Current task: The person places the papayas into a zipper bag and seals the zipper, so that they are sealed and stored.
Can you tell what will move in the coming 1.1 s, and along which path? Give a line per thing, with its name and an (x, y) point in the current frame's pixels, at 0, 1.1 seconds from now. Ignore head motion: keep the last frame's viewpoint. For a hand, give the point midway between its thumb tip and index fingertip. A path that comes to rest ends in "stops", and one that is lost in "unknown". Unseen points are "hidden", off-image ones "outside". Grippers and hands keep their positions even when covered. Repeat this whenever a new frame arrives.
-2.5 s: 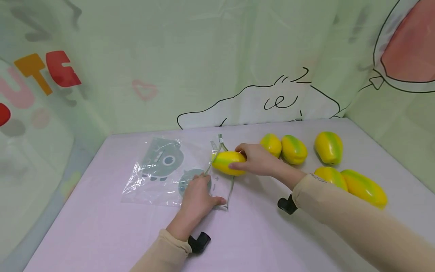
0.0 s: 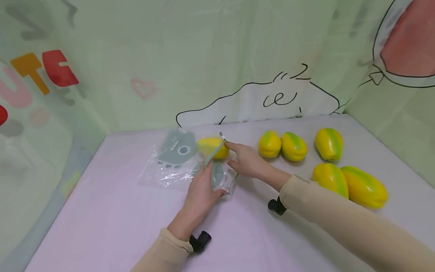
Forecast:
right hand: (237, 151) (294, 136)

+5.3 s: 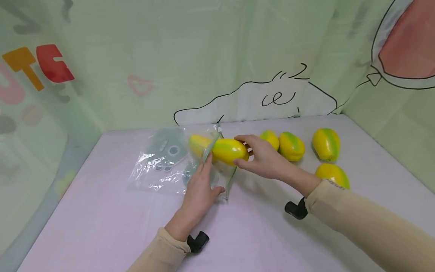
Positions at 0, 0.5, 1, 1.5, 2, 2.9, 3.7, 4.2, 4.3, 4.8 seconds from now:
yellow-green papaya: (229, 151) (217, 149) (224, 167) (211, 163) (199, 157) stops
yellow-green papaya: (333, 176) (333, 176) (333, 176) (333, 176) (333, 176) (333, 176) (333, 176) (346, 189) (344, 184) (286, 158)
left hand: (227, 170) (226, 166) (226, 169) (226, 173) (226, 175) (222, 175) (224, 185) (224, 188) stops
right hand: (245, 150) (232, 148) (239, 163) (228, 159) (224, 157) (320, 147) (341, 162) (335, 169) (334, 164) (289, 146)

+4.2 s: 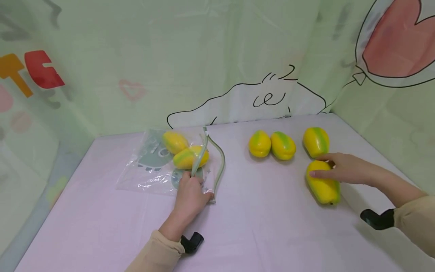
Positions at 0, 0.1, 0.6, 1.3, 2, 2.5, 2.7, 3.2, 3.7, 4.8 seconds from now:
yellow-green papaya: (323, 182) (320, 177) (267, 155) (221, 158) (221, 156) (215, 163) (218, 162) (217, 160) (204, 161) (188, 162)
left hand: (217, 189) (218, 188) (217, 191) (216, 188) (214, 179) (212, 176) (212, 176) (214, 177) (215, 177) (220, 177)
right hand: (325, 166) (323, 162) (280, 145) (242, 156) (241, 158) (235, 164) (236, 163) (236, 162) (223, 161) (213, 158)

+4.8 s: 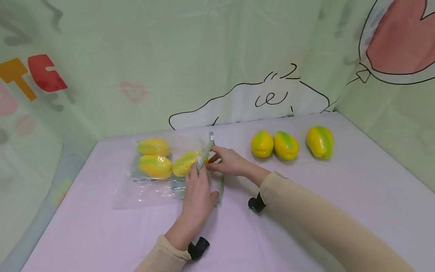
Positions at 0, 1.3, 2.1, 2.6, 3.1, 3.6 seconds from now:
yellow-green papaya: (319, 142) (319, 142) (319, 142) (322, 144) (300, 144) (272, 145)
right hand: (215, 159) (229, 168) (328, 116) (331, 131) unknown

